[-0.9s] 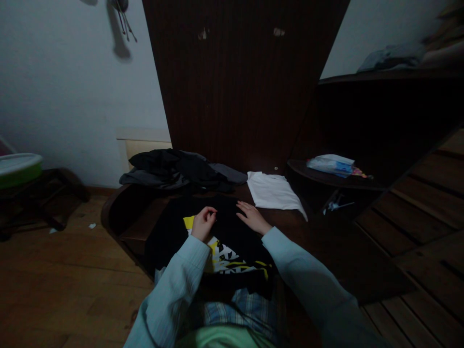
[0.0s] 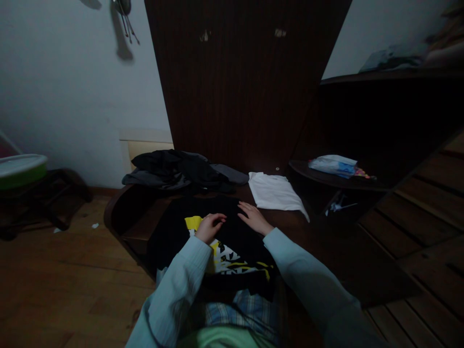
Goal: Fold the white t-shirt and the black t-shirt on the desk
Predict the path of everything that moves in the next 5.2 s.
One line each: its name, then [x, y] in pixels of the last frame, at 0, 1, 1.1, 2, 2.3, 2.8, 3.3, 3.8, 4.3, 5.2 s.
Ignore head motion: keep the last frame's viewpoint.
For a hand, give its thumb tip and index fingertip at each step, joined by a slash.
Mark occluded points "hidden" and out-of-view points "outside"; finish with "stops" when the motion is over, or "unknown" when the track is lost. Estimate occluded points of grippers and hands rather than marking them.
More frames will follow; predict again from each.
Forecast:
black t-shirt with yellow and white print: [217, 247] [211, 244] [211, 244] [216, 243] [225, 239] [234, 221] [234, 223] [232, 232] [231, 237] [229, 242]
left hand: [221, 223]/[227, 218] [174, 210]/[170, 198] [177, 210]/[176, 199] [176, 203]/[181, 200] [187, 202]/[191, 198] [210, 185]/[211, 166] [214, 196]/[217, 186] [214, 206]/[214, 196] [210, 215]/[211, 211] [212, 205]/[206, 191]
right hand: [238, 215]/[236, 207] [237, 208]/[238, 197] [237, 207]/[238, 198] [243, 204]/[242, 197] [255, 199]/[255, 191] [253, 185]/[256, 164] [246, 195]/[247, 183] [229, 213]/[230, 202] [228, 226]/[228, 214] unknown

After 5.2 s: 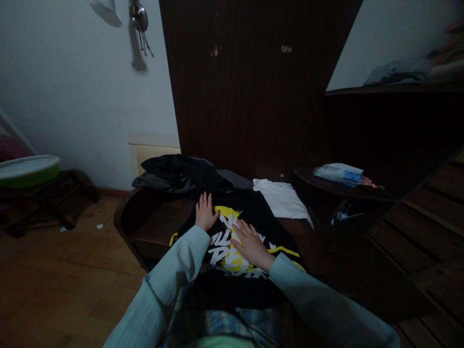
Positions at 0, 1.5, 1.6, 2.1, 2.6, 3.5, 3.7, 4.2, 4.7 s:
black t-shirt with yellow and white print: [233, 247] [236, 250] [235, 249] [232, 248] [230, 250] [232, 252] [232, 252] [245, 251] [245, 252]
left hand: [217, 210]/[211, 195] [209, 206]/[203, 194] [207, 205]/[202, 193] [200, 203]/[195, 198] [207, 209]/[210, 207] [187, 240]/[181, 240] [182, 243]/[180, 244] [231, 255]/[234, 254] [228, 259]/[232, 257]

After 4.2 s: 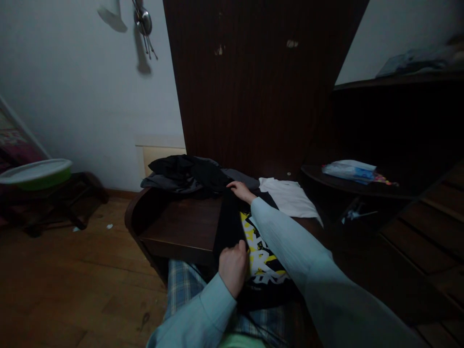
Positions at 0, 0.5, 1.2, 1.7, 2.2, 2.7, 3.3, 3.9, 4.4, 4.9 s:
left hand: [240, 254]/[243, 253] [237, 258]/[241, 257] [241, 240]/[237, 225] [241, 241]/[237, 226] [241, 240]/[236, 225] [241, 241]/[236, 225] [237, 232]/[232, 225] [232, 214]/[227, 205] [225, 212]/[219, 206] [220, 211]/[219, 207]
right hand: [231, 189]/[226, 188] [234, 198]/[230, 192] [237, 195]/[242, 189] [233, 196]/[236, 198] unknown

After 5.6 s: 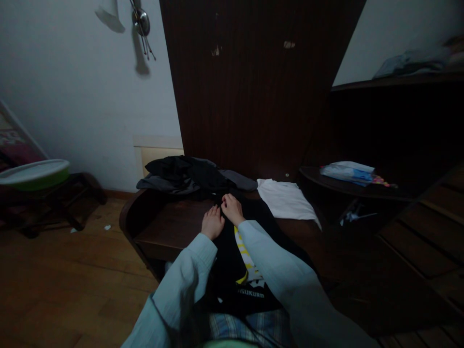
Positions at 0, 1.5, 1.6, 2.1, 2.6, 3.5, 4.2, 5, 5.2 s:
black t-shirt with yellow and white print: [247, 254] [248, 256] [247, 256] [252, 258] [253, 258] [252, 262] [251, 267] [241, 265] [240, 264]
left hand: [221, 217]/[221, 209] [223, 212]/[229, 206] [223, 214]/[230, 205] [237, 217]/[231, 212] [241, 222]/[246, 216] [238, 211]/[239, 201] [234, 204]/[236, 197] [229, 204]/[234, 200] [229, 204]/[234, 199]
right hand: [226, 203]/[222, 202] [227, 209]/[223, 206] [227, 208]/[223, 205] [265, 207]/[269, 205] [259, 208]/[259, 207] [270, 248]/[277, 243] [300, 292]/[297, 292] [262, 340]/[252, 333] [249, 338]/[244, 333]

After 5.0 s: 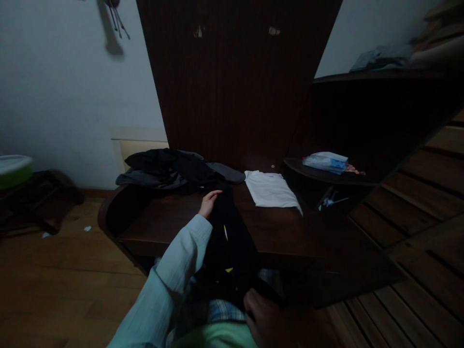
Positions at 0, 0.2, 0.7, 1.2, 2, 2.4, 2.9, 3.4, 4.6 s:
black t-shirt with yellow and white print: [229, 253] [228, 253] [228, 252] [227, 254] [227, 253] [227, 254] [226, 255] [224, 254] [221, 223]
left hand: [217, 196]/[221, 192] [217, 196]/[222, 192] [221, 197]/[219, 189] [221, 201]/[216, 199] [221, 205]/[220, 202] [222, 204]/[223, 204] [221, 215]/[223, 204] [207, 218]/[200, 216] [216, 179]/[213, 163]
right hand: [249, 317]/[240, 313] [237, 317]/[233, 314] [249, 239]/[252, 245] [242, 206]/[241, 205] [234, 195]/[236, 195] [229, 205]/[227, 199] [221, 220]/[223, 209] [236, 212]/[241, 213] [227, 168]/[231, 160]

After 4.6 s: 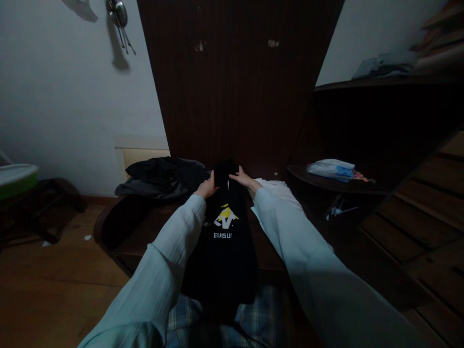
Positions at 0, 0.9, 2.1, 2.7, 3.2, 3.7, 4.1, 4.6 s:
left hand: [218, 188]/[215, 171] [206, 230]/[199, 225] [203, 263]/[209, 256] [199, 274]/[204, 264] [197, 272]/[198, 269] [185, 275]/[181, 277] [184, 278]/[184, 276] [202, 309]/[218, 295]
right hand: [229, 176]/[233, 168] [247, 228]/[253, 231] [224, 219]/[228, 218] [223, 209]/[227, 206] [213, 219]/[220, 215] [215, 212]/[224, 210] [214, 216]/[223, 213] [221, 217]/[227, 214]

